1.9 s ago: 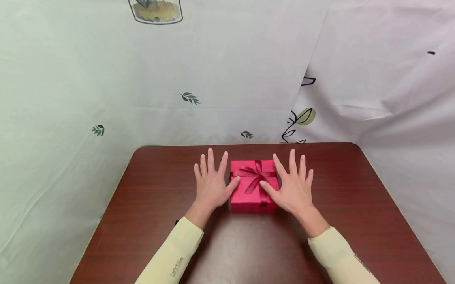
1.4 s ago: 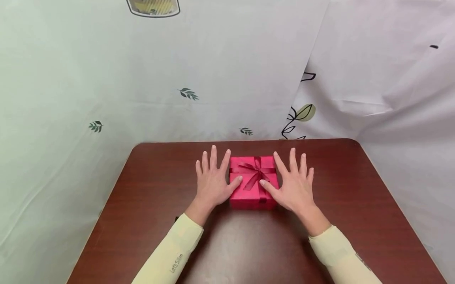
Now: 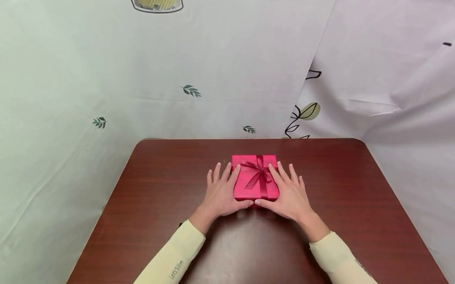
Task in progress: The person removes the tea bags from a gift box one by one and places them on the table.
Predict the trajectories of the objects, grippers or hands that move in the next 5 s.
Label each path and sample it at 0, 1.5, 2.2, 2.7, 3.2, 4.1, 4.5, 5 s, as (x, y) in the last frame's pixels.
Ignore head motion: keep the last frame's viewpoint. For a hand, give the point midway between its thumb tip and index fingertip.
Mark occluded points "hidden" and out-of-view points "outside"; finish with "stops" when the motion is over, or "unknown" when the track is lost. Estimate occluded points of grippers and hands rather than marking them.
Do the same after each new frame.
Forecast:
pink gift box lid with ribbon bow: (256, 177) (257, 172) (244, 169) (225, 168) (206, 170) (183, 177) (183, 181) (186, 183)
left hand: (243, 184) (244, 180) (230, 177) (211, 176) (192, 179) (168, 187) (168, 190) (171, 192)
right hand: (261, 184) (261, 181) (248, 177) unknown

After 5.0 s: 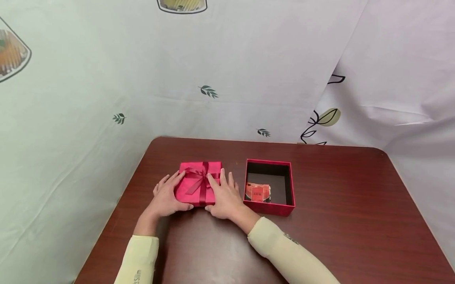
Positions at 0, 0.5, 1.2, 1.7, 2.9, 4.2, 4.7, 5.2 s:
left hand: (184, 190) (187, 193) (188, 193) (187, 191) (224, 179) (250, 186) stops
right hand: (202, 192) (204, 195) (206, 196) (204, 193) (240, 175) (261, 185) stops

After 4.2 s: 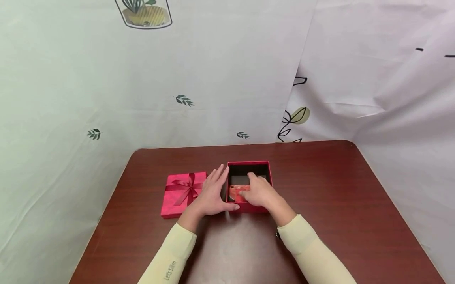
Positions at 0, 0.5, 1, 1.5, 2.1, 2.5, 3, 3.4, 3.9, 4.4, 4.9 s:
red-orange and black tea bag: (240, 194) (240, 194) (240, 194) (240, 191) (239, 191) (239, 190) (243, 184) (251, 176) (267, 166) (281, 164) (288, 165)
right hand: (241, 186) (242, 188) (241, 188) (238, 187) (236, 189) (235, 188) (239, 181) (248, 173) (268, 163) (282, 161) (290, 163)

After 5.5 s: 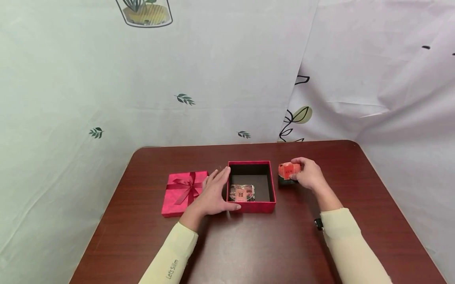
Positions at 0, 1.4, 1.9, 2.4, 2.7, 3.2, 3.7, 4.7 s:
right hand: (291, 169) (291, 176) (291, 176) (287, 167) (279, 164) (265, 169) (251, 182) (240, 194)

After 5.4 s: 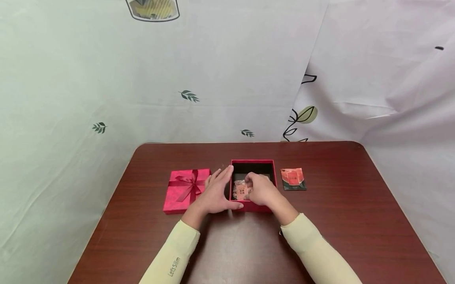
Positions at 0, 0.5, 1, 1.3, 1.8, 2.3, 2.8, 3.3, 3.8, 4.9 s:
salmon-pink and brown patterned tea bag: (242, 191) (241, 191) (243, 187) (245, 185) (259, 176) (267, 174) (279, 174) (289, 173) (303, 174) (320, 179)
right hand: (241, 192) (240, 190) (241, 186) (244, 183) (259, 174) (268, 172) (280, 171) (290, 170) (305, 171) (323, 174)

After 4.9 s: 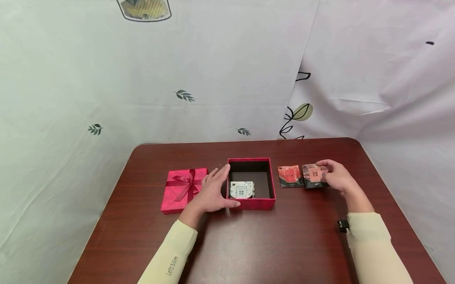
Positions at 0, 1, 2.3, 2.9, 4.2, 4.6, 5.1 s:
right hand: (319, 171) (322, 174) (300, 165) (271, 168) (240, 187) (239, 189) (237, 194)

